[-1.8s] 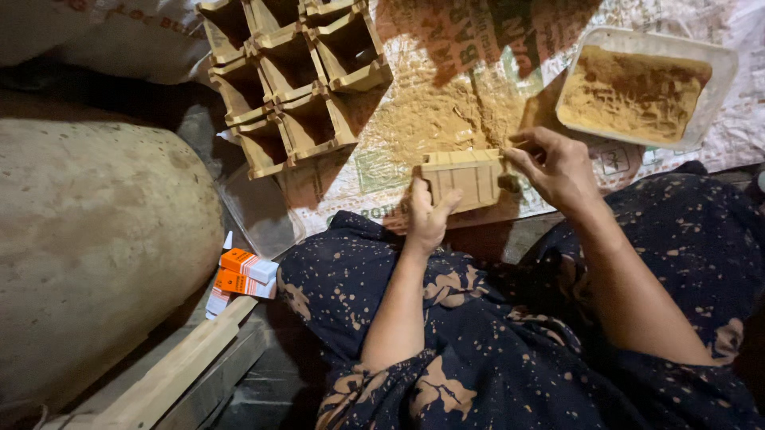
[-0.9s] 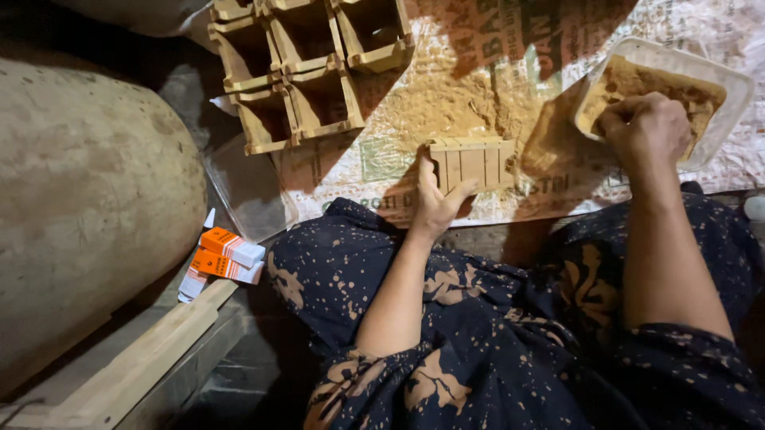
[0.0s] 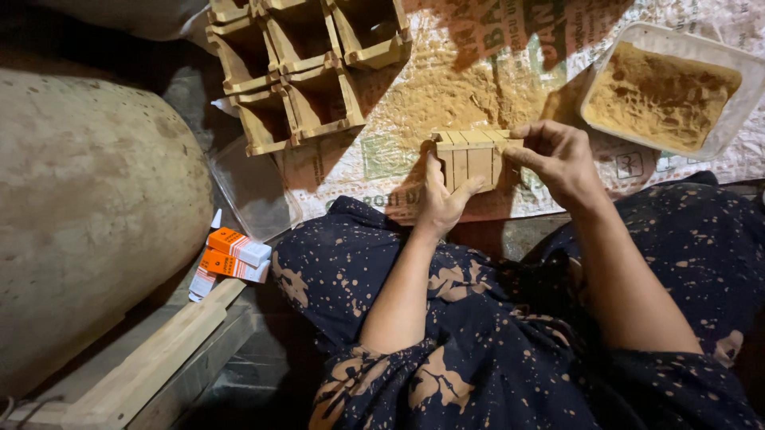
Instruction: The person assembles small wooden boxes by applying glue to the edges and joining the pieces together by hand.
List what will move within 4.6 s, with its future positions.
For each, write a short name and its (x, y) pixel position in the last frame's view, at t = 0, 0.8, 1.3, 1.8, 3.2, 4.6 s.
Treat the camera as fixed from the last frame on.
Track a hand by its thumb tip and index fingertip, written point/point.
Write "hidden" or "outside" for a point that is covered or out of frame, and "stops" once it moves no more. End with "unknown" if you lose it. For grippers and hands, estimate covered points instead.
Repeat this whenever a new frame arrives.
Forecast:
left hand: (480, 189)/(453, 159) (491, 182)/(465, 154) (488, 187)/(444, 164) (483, 182)/(459, 170) (493, 188)/(459, 176) (481, 189)/(474, 164)
right hand: (498, 153)/(512, 135) (497, 145)/(504, 136) (615, 104)/(620, 94) (496, 147)/(498, 143) (622, 117)/(614, 115) (461, 150)/(476, 130)

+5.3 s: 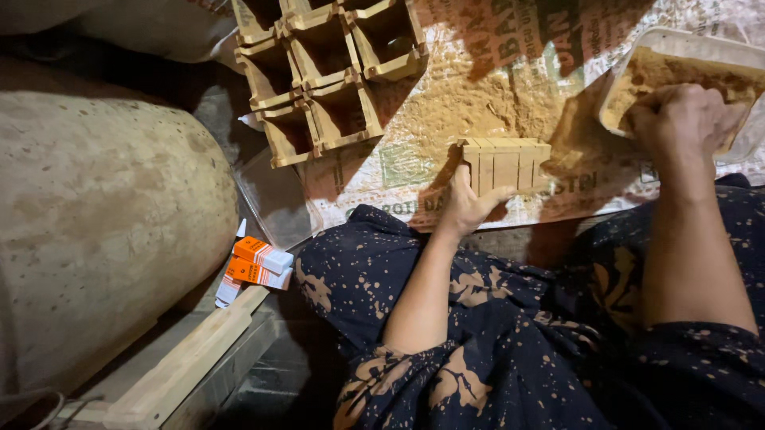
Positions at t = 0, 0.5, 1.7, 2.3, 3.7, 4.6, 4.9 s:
small grooved wooden box: (503, 166) (484, 175) (494, 165) (501, 163) (496, 163) (502, 164) (487, 166)
right hand: (653, 104)/(647, 104) (479, 155)/(482, 153) (511, 156)/(523, 138) (540, 134)/(540, 127) (517, 149)/(529, 135) (626, 97)/(629, 100) (501, 152)/(503, 150)

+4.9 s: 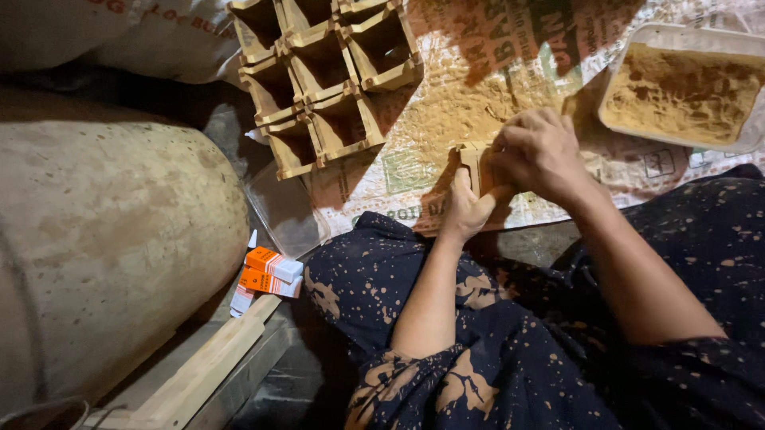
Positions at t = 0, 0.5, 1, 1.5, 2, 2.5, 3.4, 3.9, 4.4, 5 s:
small grooved wooden box: (488, 170) (493, 172) (503, 167) (501, 169) (489, 175) (504, 168) (486, 178) (487, 178) (504, 167) (503, 167)
left hand: (508, 187)/(483, 183) (494, 197)/(482, 184) (510, 189)/(480, 185) (510, 187)/(478, 185) (497, 190)/(485, 176) (511, 189)/(487, 176) (507, 189)/(489, 179) (513, 197)/(489, 168) (512, 188)/(489, 172) (511, 188)/(488, 173)
right hand: (500, 155)/(501, 153) (497, 151)/(492, 131) (640, 102)/(647, 93) (514, 148)/(512, 146) (485, 147)/(489, 139) (647, 106)/(653, 95) (478, 156)/(480, 148) (475, 146)/(473, 135) (663, 100)/(675, 87) (578, 144)/(576, 143)

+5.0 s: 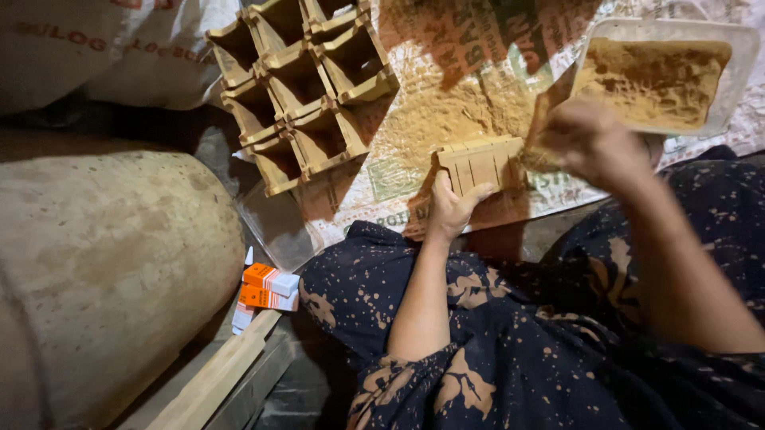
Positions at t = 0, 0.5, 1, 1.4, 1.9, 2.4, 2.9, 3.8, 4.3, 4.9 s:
small white glue bottle: hidden hidden outside outside outside (518, 169) (470, 181) (458, 184) (472, 176) (494, 167)
left hand: (490, 186)/(467, 173) (494, 186)/(467, 180) (500, 187)/(472, 168) (475, 187)/(458, 172) (429, 188)/(428, 172) (434, 180)/(448, 169) (434, 175)/(458, 153) (434, 181)/(459, 158) (433, 179)/(458, 151) (440, 183)/(467, 163)
right hand: (549, 139)/(548, 138) (499, 151)/(508, 134) (569, 118)/(571, 113) outside outside (515, 181)/(525, 161) (483, 182)/(475, 174) (470, 182)/(463, 181) (482, 177)/(480, 173) (503, 171)/(501, 166)

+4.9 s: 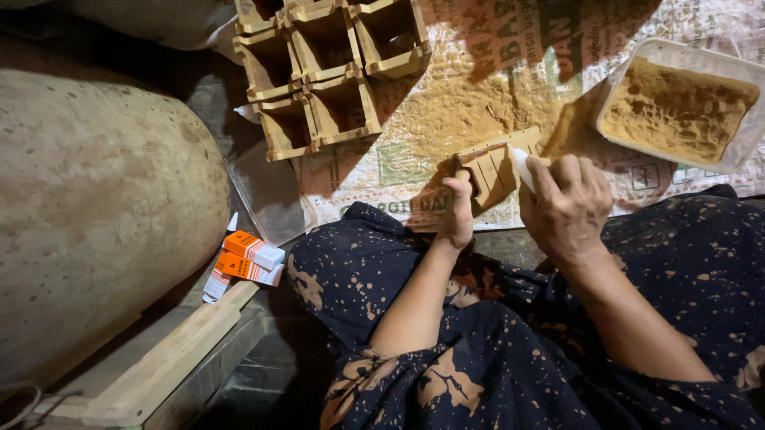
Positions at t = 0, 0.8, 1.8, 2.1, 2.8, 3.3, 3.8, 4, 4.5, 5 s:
small grooved wooden box: (497, 168) (498, 166) (459, 132) (461, 143) (487, 163) (505, 173) (485, 170) (492, 169) (484, 170) (482, 166)
small white glue bottle: (525, 168) (547, 159) outside outside outside outside outside hidden hidden hidden
left hand: (459, 177)/(487, 161) (453, 175)/(484, 180) (471, 186)/(459, 168) (468, 170)/(435, 155) (445, 159)/(441, 178) (449, 173)/(465, 175) (472, 172)/(448, 188) (494, 181)/(466, 180) (492, 181)/(474, 165) (478, 189)/(462, 178)
right hand: (530, 174)/(531, 169) (550, 157)/(559, 156) outside unknown

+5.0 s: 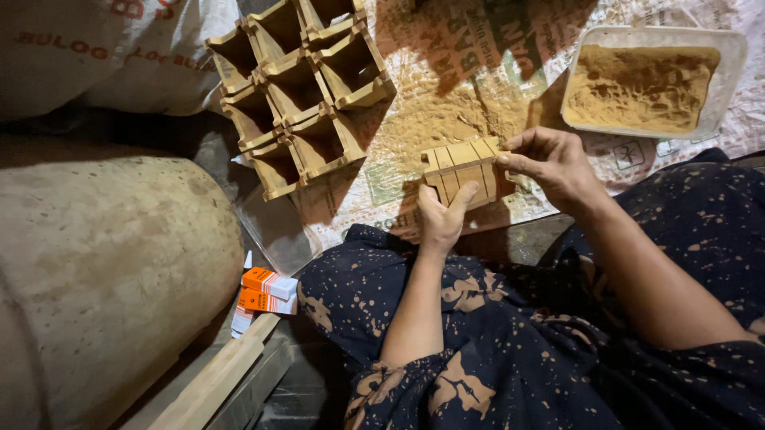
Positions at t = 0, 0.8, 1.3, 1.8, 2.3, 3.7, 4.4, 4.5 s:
left hand: (462, 194)/(447, 186) (468, 192)/(450, 184) (470, 196)/(450, 184) (488, 195)/(448, 194) (485, 198)/(462, 178) (492, 181)/(458, 158) (496, 195)/(465, 184) (503, 194)/(470, 182)
right hand: (497, 162)/(505, 147) (488, 174)/(506, 141) (469, 186)/(474, 155) (598, 111)/(616, 104) (491, 154)/(499, 160) (461, 188)/(461, 167) (556, 96)/(558, 125) (520, 139)/(522, 150)

